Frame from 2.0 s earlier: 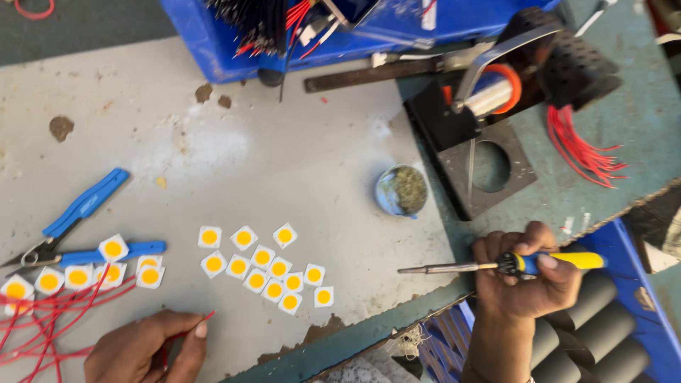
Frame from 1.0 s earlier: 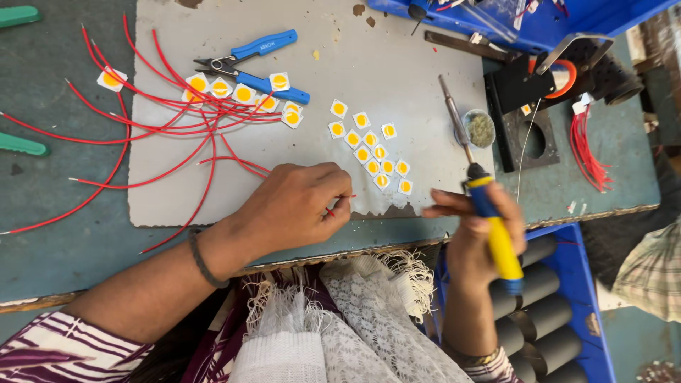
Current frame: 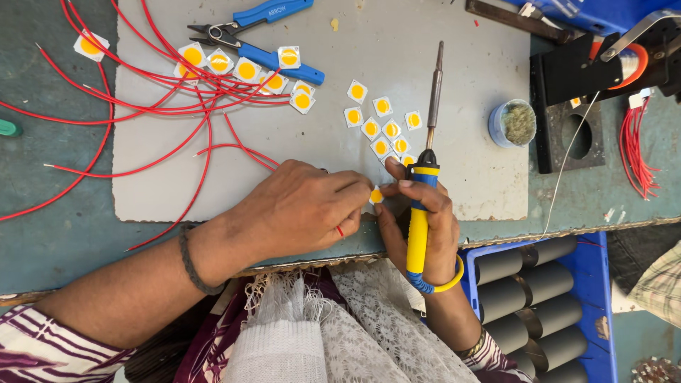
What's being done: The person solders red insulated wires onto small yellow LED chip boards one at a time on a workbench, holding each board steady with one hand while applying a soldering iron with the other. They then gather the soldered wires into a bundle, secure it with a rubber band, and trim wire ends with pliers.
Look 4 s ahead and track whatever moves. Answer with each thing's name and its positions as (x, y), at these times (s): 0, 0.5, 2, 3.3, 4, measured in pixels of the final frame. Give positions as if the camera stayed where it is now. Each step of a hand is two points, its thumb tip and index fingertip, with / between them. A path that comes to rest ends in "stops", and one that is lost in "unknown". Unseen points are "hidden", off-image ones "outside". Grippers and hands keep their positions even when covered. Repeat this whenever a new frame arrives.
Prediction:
yellow and blue soldering iron: (426, 168) (502, 189) (497, 242) (472, 253) (504, 209)
red insulated wire: (339, 230) (344, 229) (356, 231) (343, 232) (338, 227)
right hand: (380, 201)/(408, 186) (501, 243)/(526, 197) (526, 249)/(519, 236) (482, 263)/(483, 244) (528, 246)/(523, 211)

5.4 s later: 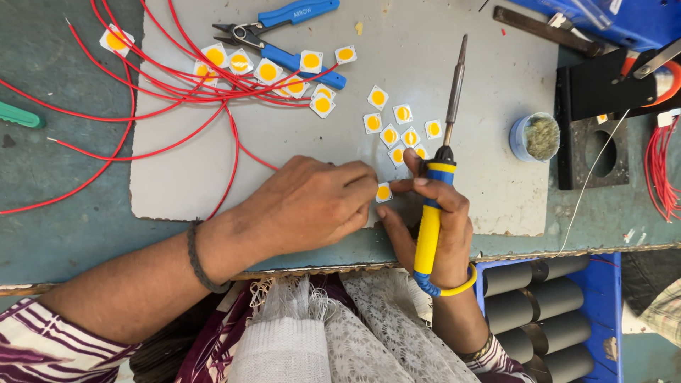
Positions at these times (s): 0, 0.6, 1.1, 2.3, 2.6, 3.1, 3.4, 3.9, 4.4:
yellow and blue soldering iron: (442, 166) (443, 171) (548, 257) (506, 260) (495, 249) (481, 253) (485, 252) (477, 251) (477, 251)
right hand: (384, 206)/(421, 188) (401, 204)/(428, 187) (595, 265)/(573, 250) (522, 263)/(526, 243) (514, 252)/(518, 235) (497, 262)/(502, 241) (498, 258)/(502, 240) (488, 257)/(496, 239) (487, 252)/(494, 237)

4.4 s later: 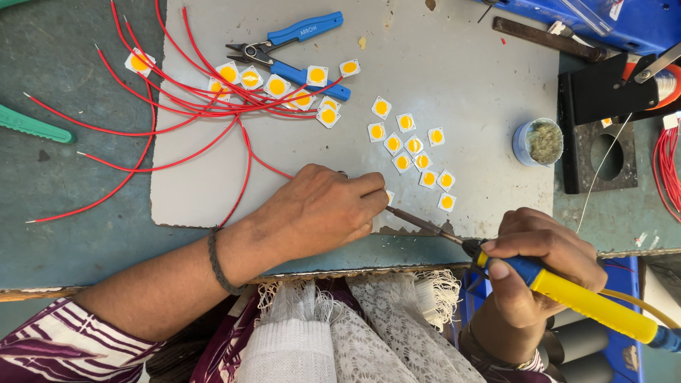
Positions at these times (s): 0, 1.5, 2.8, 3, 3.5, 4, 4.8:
yellow and blue soldering iron: (483, 256) (478, 252) (525, 269) (480, 281) (482, 282) (483, 251) (487, 248)
red insulated wire: (282, 173) (279, 176) (265, 173) (256, 171) (259, 168) (277, 167) (281, 166)
left hand: (365, 218)/(368, 204) (363, 216)/(358, 208) (354, 218)/(350, 206) (350, 218)/(346, 207) (351, 212)/(350, 202) (359, 210)/(358, 198) (362, 213)/(361, 199)
right hand: (493, 257)/(500, 242) (489, 259)/(493, 241) (542, 288)/(541, 262) (465, 306)/(488, 291) (468, 303)/(490, 288) (497, 255)/(497, 241) (497, 248)/(498, 232)

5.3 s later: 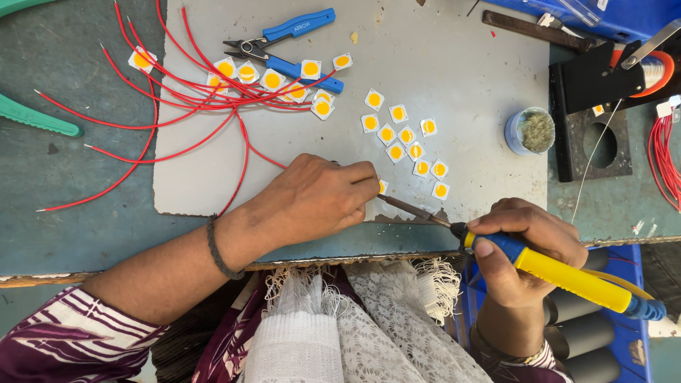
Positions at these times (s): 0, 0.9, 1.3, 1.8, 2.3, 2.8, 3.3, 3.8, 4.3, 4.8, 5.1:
yellow and blue soldering iron: (469, 237) (483, 241) (559, 220) (567, 177) (563, 181) (564, 179) (531, 161) (524, 161) (520, 167) (519, 172) (518, 175)
yellow LED chip board: (382, 187) (379, 189) (379, 185) (350, 111) (338, 108) (338, 108) (338, 108) (338, 108) (338, 108) (338, 108) (326, 108)
red insulated wire: (277, 164) (274, 164) (277, 160) (252, 137) (267, 143) (267, 143) (267, 143) (267, 143) (267, 143) (259, 136) (246, 126)
yellow LED chip board with red wire: (143, 60) (143, 60) (143, 60) (143, 60) (143, 60) (143, 60) outside hidden hidden hidden hidden
bunch of red-wired LED chips: (227, 95) (227, 95) (227, 95) (227, 95) (227, 95) (227, 95) (227, 95) (227, 95) (227, 95) (215, 78) (212, 73)
left hand: (358, 207)/(361, 195) (354, 206)/(356, 194) (356, 200)/(357, 188) (329, 131)/(330, 119) (150, 132)/(127, 135) (125, 133)/(115, 135) outside (264, 140)/(243, 116) (186, 132)/(171, 101) (161, 122)/(155, 114) (135, 98)/(131, 87)
right hand: (477, 241)/(481, 223) (494, 242)/(498, 224) (573, 250)/(582, 221) (552, 207)/(538, 209) (554, 212)/(536, 206) (545, 217)/(567, 188) (545, 162)/(544, 150) (526, 144)/(490, 176) (524, 165)/(489, 177) (507, 194)/(526, 178) (509, 201)/(527, 187)

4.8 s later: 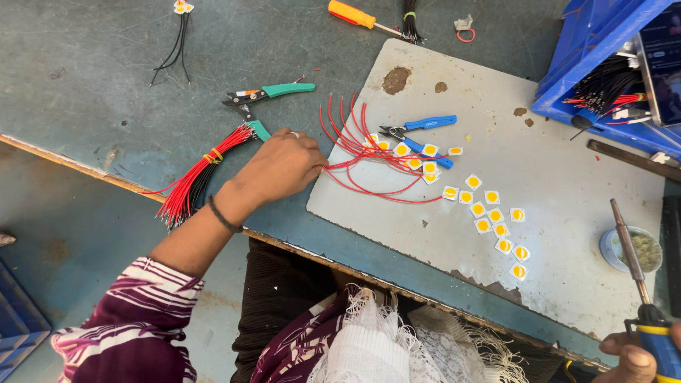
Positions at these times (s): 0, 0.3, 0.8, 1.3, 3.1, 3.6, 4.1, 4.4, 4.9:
yellow and blue soldering iron: (651, 323) (645, 322) (642, 329) (654, 337) outside outside outside hidden hidden
yellow LED chip board: (450, 193) (442, 189) (436, 187) (433, 188) hidden hidden hidden hidden hidden
red insulated wire: (383, 197) (375, 188) (366, 183) (374, 187) hidden hidden hidden hidden hidden
bunch of red-wired LED chips: (372, 152) (371, 148) (376, 144) (385, 152) hidden (500, 123) stops
banded bundle of red and black wires: (200, 170) (200, 170) (200, 170) (200, 170) (200, 170) (200, 170) (200, 170) (214, 164) (286, 256)
left hand: (320, 172)/(318, 166) (312, 153)/(312, 146) (314, 119)/(307, 115) (371, 172)/(370, 152) unknown
right hand: (629, 344)/(661, 335) (629, 349)/(659, 343) (629, 363)/(657, 351) (639, 363)/(668, 358) outside outside outside outside (414, 266)/(409, 246)

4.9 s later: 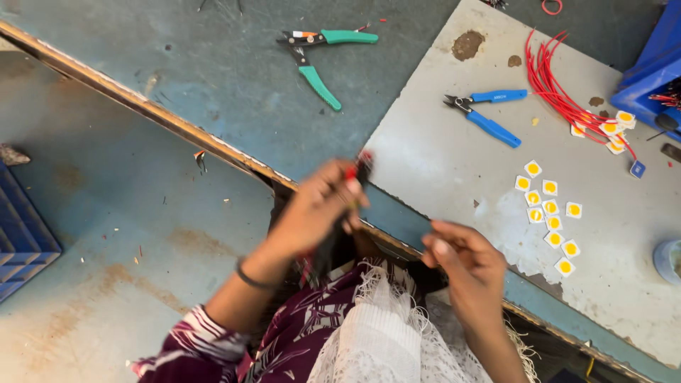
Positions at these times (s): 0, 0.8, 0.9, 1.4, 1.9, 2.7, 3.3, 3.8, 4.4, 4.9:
banded bundle of red and black wires: (338, 213) (388, 264) (389, 263) (379, 248) (388, 255) (390, 260) (422, 262) (431, 258) (420, 265) (418, 266)
left hand: (355, 181)/(363, 176) (392, 233)/(409, 244) (391, 235)/(395, 244) (379, 254)/(383, 240) (375, 247)/(386, 244) (367, 242)/(386, 249) (395, 254)/(404, 248) (412, 240)/(423, 244) (415, 250)/(421, 246) (415, 252)/(415, 248)
right hand: (441, 248)/(438, 227) (419, 250)/(403, 232) (416, 252)/(401, 235) (380, 239)/(388, 233) (398, 242)/(407, 224) (415, 236)/(416, 211) (419, 253)/(417, 234) (438, 253)/(440, 242) (434, 247)/(434, 238) (441, 244)/(440, 243)

